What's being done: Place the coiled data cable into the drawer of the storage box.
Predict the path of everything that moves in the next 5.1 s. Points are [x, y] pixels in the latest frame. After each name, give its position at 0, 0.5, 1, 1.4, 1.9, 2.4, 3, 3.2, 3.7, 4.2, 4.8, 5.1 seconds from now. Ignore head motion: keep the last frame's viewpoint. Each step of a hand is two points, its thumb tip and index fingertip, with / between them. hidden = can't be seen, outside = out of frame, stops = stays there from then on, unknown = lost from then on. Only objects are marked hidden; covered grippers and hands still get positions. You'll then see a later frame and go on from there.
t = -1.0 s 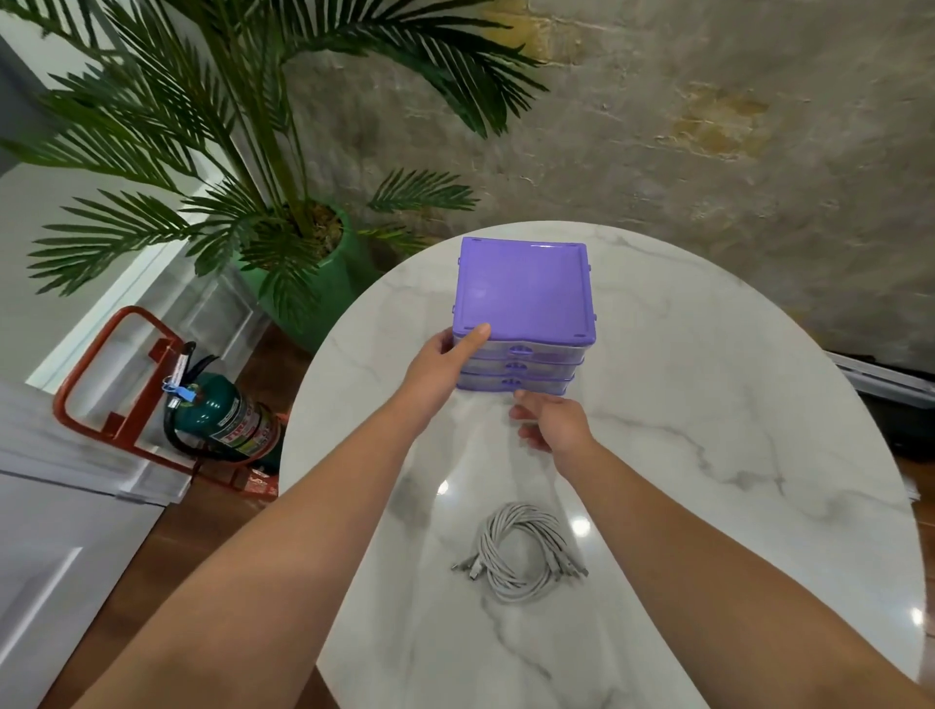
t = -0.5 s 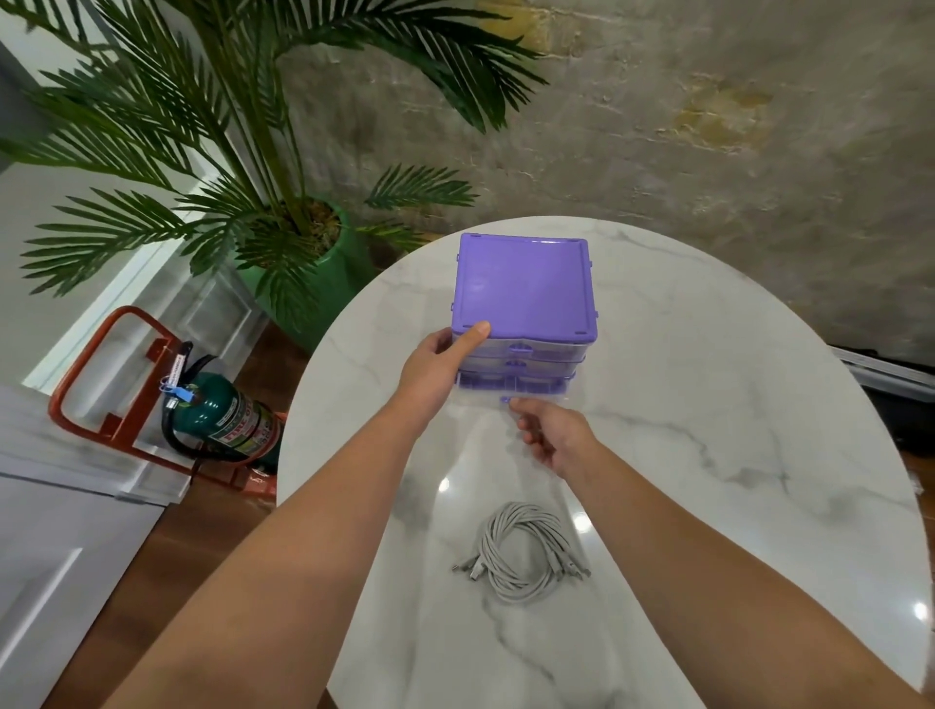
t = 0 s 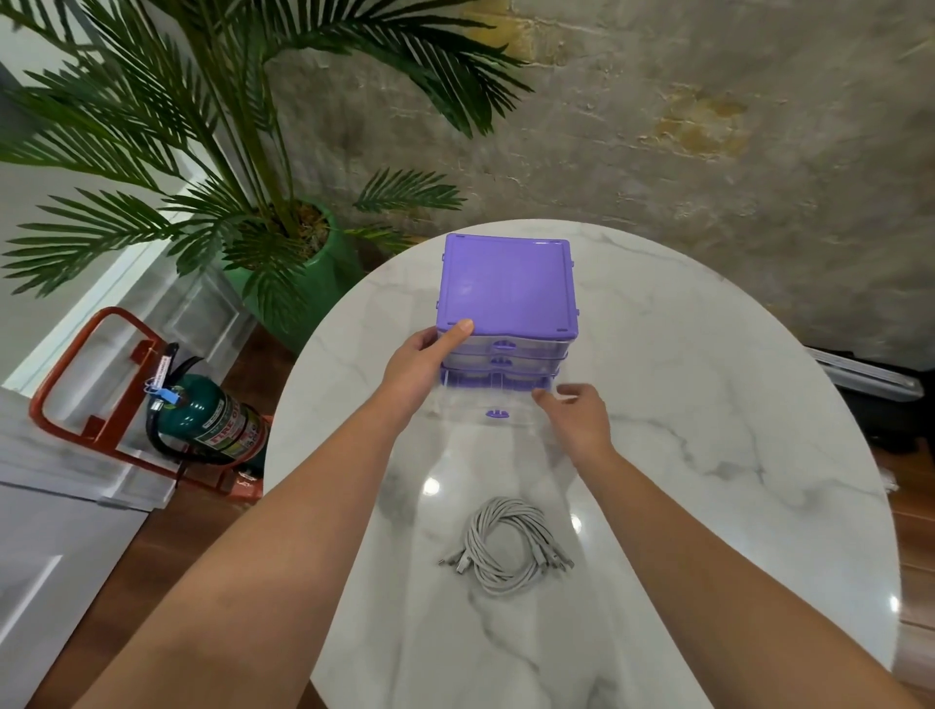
coiled white data cable: [505, 545] [505, 545] [505, 545] [505, 545] [509, 548] [520, 517] [500, 416] stops
clear plastic drawer with purple handle: [497, 398] [495, 433] stops
left hand: [470, 319]/[460, 330] [470, 319]/[461, 328] [471, 314]/[443, 329] [428, 475]/[411, 464] [494, 556]/[464, 520] [506, 533]/[481, 496] [438, 431]/[426, 407] [437, 436]/[437, 409] [442, 436]/[440, 411] [442, 434]/[440, 410] [444, 428]/[440, 409] [481, 310]/[449, 320]
right hand: [535, 386]/[555, 390] [547, 456]/[548, 415] [545, 444]/[557, 424] [567, 509]/[561, 526] [540, 546]/[549, 521] [555, 515]/[546, 502] [517, 416]/[536, 400] [521, 412]/[536, 400] [515, 442]/[517, 427] [490, 436]/[496, 444] [496, 443]/[492, 445] [512, 472]/[517, 444]

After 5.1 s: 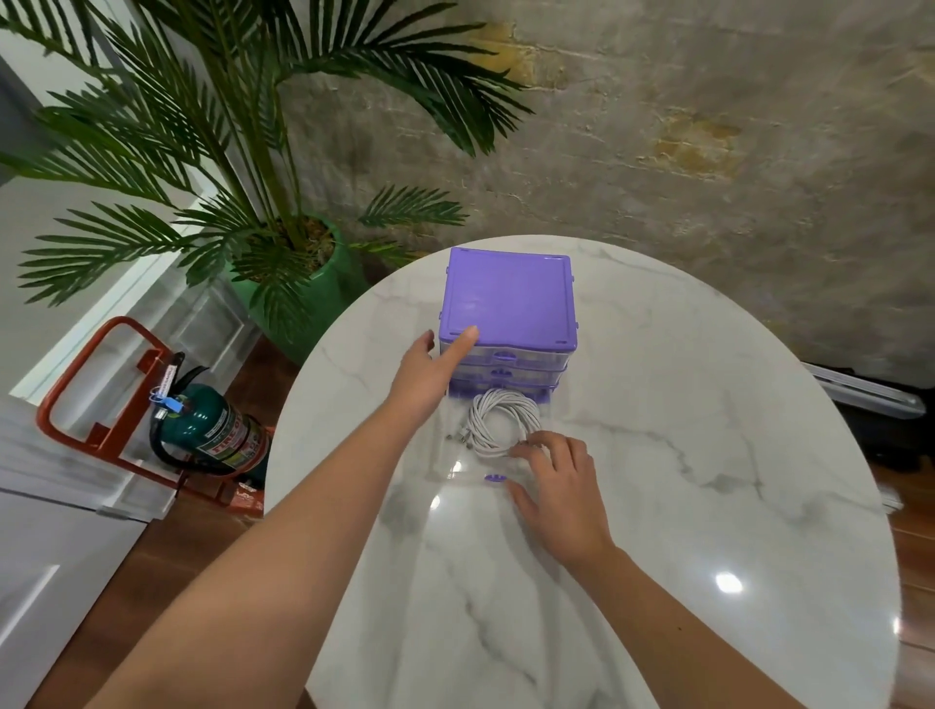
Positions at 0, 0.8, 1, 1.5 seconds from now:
clear plastic drawer with purple handle: [497, 441] [501, 393] stops
left hand: [481, 321]/[450, 332] [482, 325]/[474, 337] stops
right hand: [510, 481]/[516, 454] [527, 405]/[552, 374] [551, 385]/[559, 377] [563, 403]/[559, 380]

